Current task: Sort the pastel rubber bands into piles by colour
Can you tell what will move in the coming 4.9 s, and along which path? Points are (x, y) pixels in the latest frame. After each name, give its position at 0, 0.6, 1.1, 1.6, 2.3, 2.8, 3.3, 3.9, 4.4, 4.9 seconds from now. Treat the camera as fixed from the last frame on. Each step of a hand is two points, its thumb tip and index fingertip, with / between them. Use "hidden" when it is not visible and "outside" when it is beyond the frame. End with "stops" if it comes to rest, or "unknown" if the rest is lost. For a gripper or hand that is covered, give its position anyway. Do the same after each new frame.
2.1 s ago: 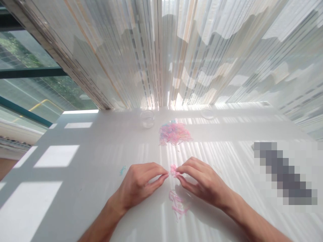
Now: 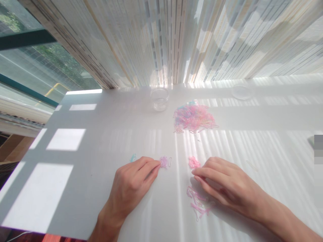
left hand: (155, 166)/(159, 167) (156, 166)/(160, 167) (159, 168)/(161, 170) (171, 175)/(172, 165) (144, 161)/(151, 156) (187, 218)/(195, 216) (187, 210)/(193, 209) (185, 211)/(189, 209) (186, 215)/(190, 216) (187, 218)/(193, 219)
right hand: (201, 176)/(194, 177) (199, 178)/(194, 179) (201, 179)/(193, 181) (200, 180)/(192, 180) (202, 178)/(196, 181) (217, 207)/(210, 199) (213, 220)/(207, 211) (214, 225)/(209, 219) (209, 223)/(201, 220) (214, 224)/(208, 224)

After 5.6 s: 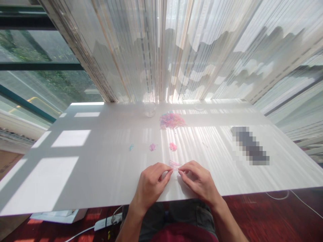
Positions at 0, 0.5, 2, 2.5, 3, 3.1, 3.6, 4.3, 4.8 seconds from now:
light pink rubber band: (175, 170) (175, 170) (153, 145) (174, 139) (173, 142) (173, 142) (181, 144) (189, 143) (189, 143)
left hand: (170, 171)/(173, 172) (170, 172)/(172, 173) (149, 146)/(149, 148) (170, 140)/(171, 142) (168, 143)/(170, 145) (168, 143)/(170, 144) (176, 144)/(177, 145) (171, 153)/(175, 153) (164, 172)/(168, 171)
right hand: (181, 172)/(179, 172) (181, 171)/(179, 172) (183, 170)/(180, 173) (183, 171)/(180, 172) (183, 171)/(180, 172) (183, 172)/(180, 172) (183, 172)/(179, 172) (192, 163)/(188, 157) (188, 156)/(186, 146)

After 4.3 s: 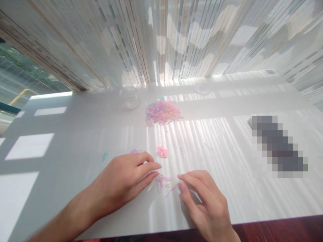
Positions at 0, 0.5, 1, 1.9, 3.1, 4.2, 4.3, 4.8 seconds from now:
light pink rubber band: hidden hidden hidden hidden (165, 181) (164, 181) (164, 182) (162, 154)
left hand: (154, 170)/(162, 168) (145, 196)/(151, 195) (146, 194)/(152, 192) (147, 194)/(152, 193) (154, 181)/(159, 175) (156, 183)/(160, 180) stops
right hand: (186, 183)/(179, 178) (183, 168)/(179, 154) (186, 165)/(185, 151) (184, 167)/(182, 153) (178, 190)/(172, 183) (175, 185)/(171, 183) (176, 185)/(172, 183) (167, 153)/(166, 154)

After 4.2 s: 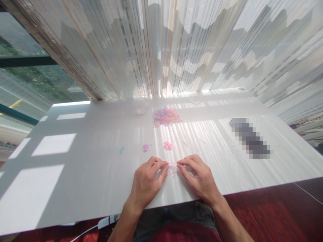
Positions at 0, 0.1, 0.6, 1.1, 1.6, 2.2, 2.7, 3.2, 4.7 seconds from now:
light pink rubber band: (173, 163) (173, 164) (170, 145) (174, 143) (185, 143) stops
right hand: (181, 166)/(177, 165) (181, 165)/(178, 164) (173, 145)/(171, 146) (179, 144)/(177, 145) (189, 145)/(187, 145) (185, 170)/(181, 166) (175, 170)/(172, 167) (172, 170)/(170, 169) (175, 166)/(172, 166)

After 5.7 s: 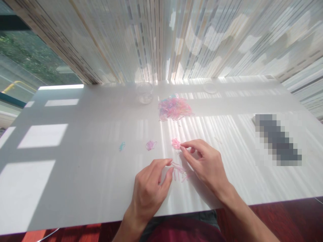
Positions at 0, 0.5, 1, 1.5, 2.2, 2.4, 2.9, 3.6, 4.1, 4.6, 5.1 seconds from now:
purple rubber band: (173, 163) (166, 162) (149, 145) (148, 145) hidden hidden hidden hidden hidden hidden hidden
purple rubber band: hidden hidden hidden hidden hidden (177, 174) (178, 174) (177, 178) (177, 173) (175, 171) (148, 151)
left hand: (169, 168)/(171, 161) (162, 165)/(165, 162) (145, 148)/(147, 146) (144, 149)/(147, 146) (172, 178)/(172, 171) (169, 175)/(172, 174) (167, 174)/(170, 176) (168, 179)/(172, 178) (170, 176)/(173, 176) (169, 175)/(171, 173) (143, 155)/(143, 153)
right hand: (184, 148)/(181, 149) (175, 165)/(169, 163) (187, 164)/(182, 167) (187, 164)/(183, 167) (187, 177)/(183, 171) (187, 173)/(183, 173) (188, 172)/(186, 173) (187, 176)/(185, 172) (184, 176)/(179, 172) (182, 173)/(179, 173) (191, 170)/(188, 171)

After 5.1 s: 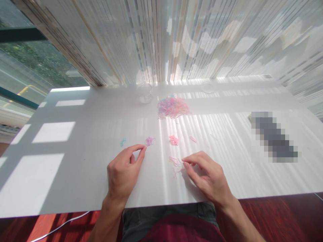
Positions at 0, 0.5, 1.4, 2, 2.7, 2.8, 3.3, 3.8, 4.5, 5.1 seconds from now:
pale yellow rubber band: hidden hidden (180, 172) (185, 182) (218, 137) (217, 136) (214, 137) (213, 137) (218, 138) hidden
left hand: (142, 149)/(142, 147) (141, 149)/(140, 147) (171, 174)/(171, 177) (178, 183)/(181, 184) (167, 173)/(171, 171) (167, 173)/(171, 173) (167, 174)/(170, 177) (167, 174)/(170, 178) (163, 169)/(169, 167) (165, 166)/(169, 160)
right hand: (186, 163)/(183, 163) (189, 163)/(185, 164) (189, 174)/(185, 171) (187, 182)/(184, 179) (221, 137)/(219, 136) (220, 136)/(217, 136) (216, 139)/(214, 136) (218, 139)/(214, 138) (197, 162)/(190, 160) (192, 162)/(186, 161)

